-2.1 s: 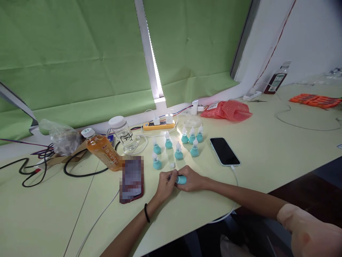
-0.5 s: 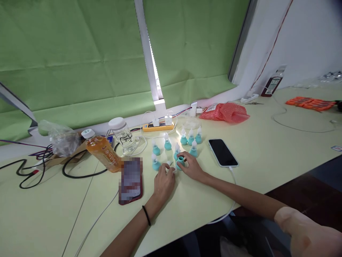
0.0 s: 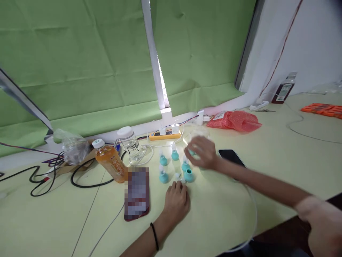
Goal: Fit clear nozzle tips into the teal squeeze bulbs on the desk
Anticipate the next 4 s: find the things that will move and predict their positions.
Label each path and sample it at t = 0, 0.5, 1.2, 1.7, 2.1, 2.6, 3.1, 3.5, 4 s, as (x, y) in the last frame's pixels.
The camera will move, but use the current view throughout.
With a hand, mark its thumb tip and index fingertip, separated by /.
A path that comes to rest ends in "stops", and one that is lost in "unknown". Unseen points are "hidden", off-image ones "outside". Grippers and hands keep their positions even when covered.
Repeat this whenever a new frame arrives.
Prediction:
teal squeeze bulb: (185, 166) (185, 166) (185, 166) (185, 166) (185, 166) (185, 166) (185, 166) (185, 166) (202, 164)
green curtain panel: (199, 54) (194, 77) (180, 83) (187, 67) (188, 58) (194, 68) stops
clear nozzle: (185, 160) (185, 160) (185, 160) (185, 160) (185, 160) (185, 160) (185, 160) (185, 160) (198, 159)
left hand: (184, 194)/(186, 194) (189, 198)/(185, 194) (189, 199)/(184, 195) (186, 198)/(185, 193) (186, 194)/(186, 189) (184, 193)/(186, 189) (186, 194)/(184, 189) (186, 194)/(185, 183) (183, 190)/(184, 188)
right hand: (181, 148)/(179, 146) (166, 113)/(167, 109) (150, 113)/(152, 111) (153, 113)/(156, 112) (166, 112)/(166, 109) (167, 153)/(161, 145) (182, 185)/(187, 189) (188, 170)/(187, 168) (192, 165)/(190, 156)

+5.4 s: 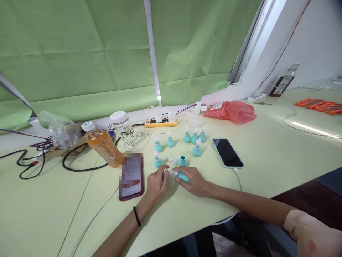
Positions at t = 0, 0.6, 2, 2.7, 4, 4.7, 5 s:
teal squeeze bulb: (183, 177) (184, 176) (184, 177) (185, 173) (184, 190) (196, 155) (195, 144)
clear nozzle: (175, 173) (176, 172) (176, 175) (175, 170) (168, 181) (171, 169) (170, 168)
left hand: (167, 172)/(169, 169) (174, 176)/(178, 170) (172, 177)/(177, 175) (168, 174)/(172, 170) (171, 172)/(166, 187) (170, 175)/(171, 172) (168, 173)/(170, 173)
right hand: (178, 178)/(174, 172) (178, 176)/(176, 173) (177, 177)/(176, 172) (179, 175)/(178, 170) (178, 195)/(178, 190) (197, 155)/(192, 147) (192, 144)/(191, 135)

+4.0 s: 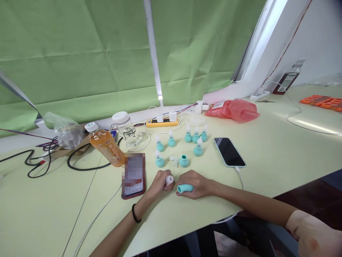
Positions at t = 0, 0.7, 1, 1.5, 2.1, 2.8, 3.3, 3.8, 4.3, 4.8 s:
teal squeeze bulb: (185, 188) (196, 154) (196, 143) (178, 148) stops
teal squeeze bulb: (198, 151) (198, 151) (198, 151) (198, 151) (198, 151) (197, 151) (196, 166) (184, 184) (183, 183) (184, 180)
clear nozzle: (169, 180) (172, 168) (172, 167) (171, 167) hidden hidden hidden (172, 168) stops
clear nozzle: (200, 143) (200, 143) (200, 143) (200, 143) (200, 143) (198, 143) (191, 161) (180, 184) (178, 182) (176, 178)
small white nozzle tip: hidden hidden hidden hidden hidden hidden hidden (179, 185) (175, 181) (172, 177)
left hand: (172, 171)/(168, 186) (171, 174)/(172, 171) (169, 172)/(171, 172) (170, 174)/(173, 170) (166, 172)/(172, 167) (170, 174)/(175, 171) (169, 172)/(172, 171) (175, 186)/(174, 189) (174, 180)/(172, 191) (166, 168)/(170, 186)
right hand: (179, 194)/(179, 189) (198, 154)/(193, 146) (192, 143)/(191, 134) (177, 145)/(178, 144) (191, 128)/(190, 123) (196, 148)/(194, 132) (187, 165)/(182, 155) (179, 186)/(179, 184) (178, 186)/(178, 184) (178, 182)/(181, 183)

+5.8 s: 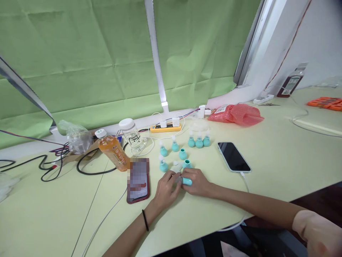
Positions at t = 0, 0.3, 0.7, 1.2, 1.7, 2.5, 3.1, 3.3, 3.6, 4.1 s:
clear nozzle: (180, 180) (179, 178) (179, 173) stops
left hand: (179, 182)/(182, 175) (177, 180)/(181, 174) (176, 176)/(180, 173) (177, 176)/(180, 173) (177, 176)/(180, 174) (176, 176)/(180, 174) (175, 179)/(178, 180) (176, 180)/(178, 181) (175, 174)/(176, 176) (171, 170)/(173, 173)
right hand: (181, 183)/(181, 182) (182, 182)/(182, 176) (183, 175)/(183, 176) (183, 176)/(183, 176) (183, 176)/(184, 176) (183, 176)/(185, 177) (184, 176)/(185, 177) (184, 176)/(185, 178) (183, 178)/(186, 177) (184, 178)/(188, 178)

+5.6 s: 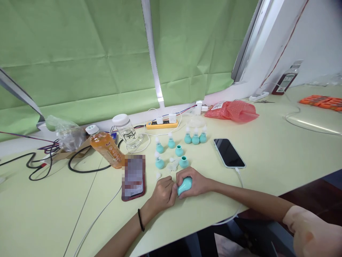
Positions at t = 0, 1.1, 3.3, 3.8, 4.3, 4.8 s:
teal squeeze bulb: (185, 186) (188, 153) stops
teal squeeze bulb: (160, 164) (160, 164) (200, 186) (273, 236) (187, 190) (186, 229)
clear nozzle: (176, 191) (179, 175) stops
clear nozzle: (158, 157) (158, 157) (196, 214) outside (173, 191) (172, 210)
left hand: (175, 185)/(175, 196) (175, 178)/(176, 170) (207, 213)/(197, 198) outside (188, 214)/(177, 191) (173, 207)/(169, 191)
right hand: (179, 201)/(182, 189) (189, 149)/(190, 149) unknown

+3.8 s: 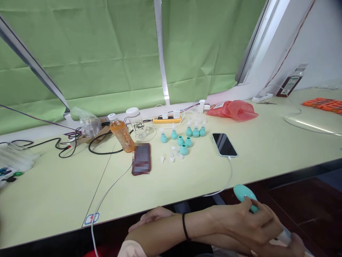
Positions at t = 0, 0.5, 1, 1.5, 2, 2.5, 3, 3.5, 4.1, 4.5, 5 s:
teal squeeze bulb: (245, 196) (183, 161) (181, 194) (168, 187) (169, 180) (167, 181) (166, 179) (169, 172) (177, 161) (181, 161) (182, 158)
clear nozzle: (281, 233) (173, 159) (172, 178) (170, 168) (173, 164) (172, 166) (171, 164) (164, 158) (167, 156) (168, 156) (171, 156)
left hand: (274, 237)/(289, 238) (182, 171)/(175, 159) (172, 175)/(170, 167) (171, 164)/(174, 160) (171, 158)/(177, 156) (173, 160)/(177, 164) (171, 157)/(174, 164) (163, 153)/(165, 152) (164, 153)/(166, 151) (163, 155)/(165, 153) (170, 164)/(170, 156)

